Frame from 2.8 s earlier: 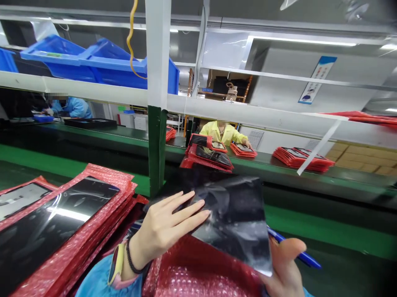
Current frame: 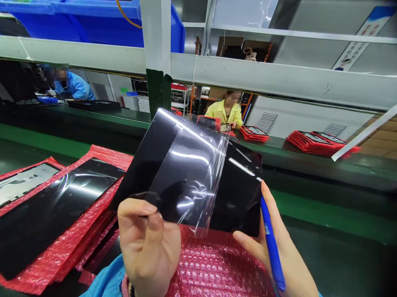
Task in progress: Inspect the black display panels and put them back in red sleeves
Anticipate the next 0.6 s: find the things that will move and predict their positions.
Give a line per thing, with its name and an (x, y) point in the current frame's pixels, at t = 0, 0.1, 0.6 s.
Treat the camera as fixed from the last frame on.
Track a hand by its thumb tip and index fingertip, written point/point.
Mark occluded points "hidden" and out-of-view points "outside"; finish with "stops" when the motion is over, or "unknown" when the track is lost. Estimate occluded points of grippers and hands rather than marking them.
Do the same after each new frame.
black display panel with clear film: (192, 180) (194, 180) (215, 186)
blue pen: (272, 241) (279, 246) (306, 259)
left hand: (160, 208)/(148, 212) (154, 197)/(143, 198) (145, 165)/(144, 165)
right hand: (236, 223)/(262, 181) (240, 223)/(263, 180) (269, 249)/(268, 190)

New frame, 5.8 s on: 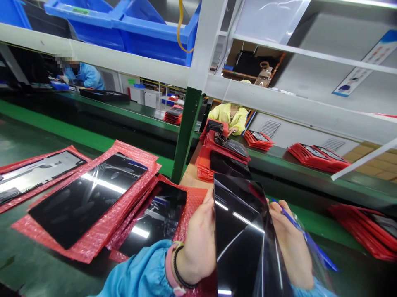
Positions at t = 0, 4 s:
stack of panels in red sleeves: (194, 210) (358, 228)
left hand: (212, 196)/(221, 180) (319, 204)/(317, 209)
right hand: (271, 209)/(281, 200) (372, 255)/(358, 244)

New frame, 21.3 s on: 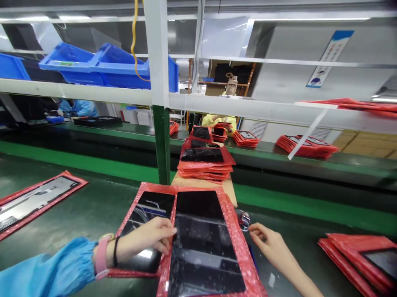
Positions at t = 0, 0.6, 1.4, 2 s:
blue pen: (253, 257) (274, 284) (254, 256) hidden
black display panel with silver back: (203, 241) (206, 231) (228, 207) (217, 184)
left hand: (182, 226)/(171, 233) (195, 211)/(189, 212) (200, 197)/(213, 195) (182, 176)/(178, 161)
right hand: (251, 232)/(250, 233) (268, 266)/(255, 256) (274, 197)/(251, 202) (232, 202)/(229, 184)

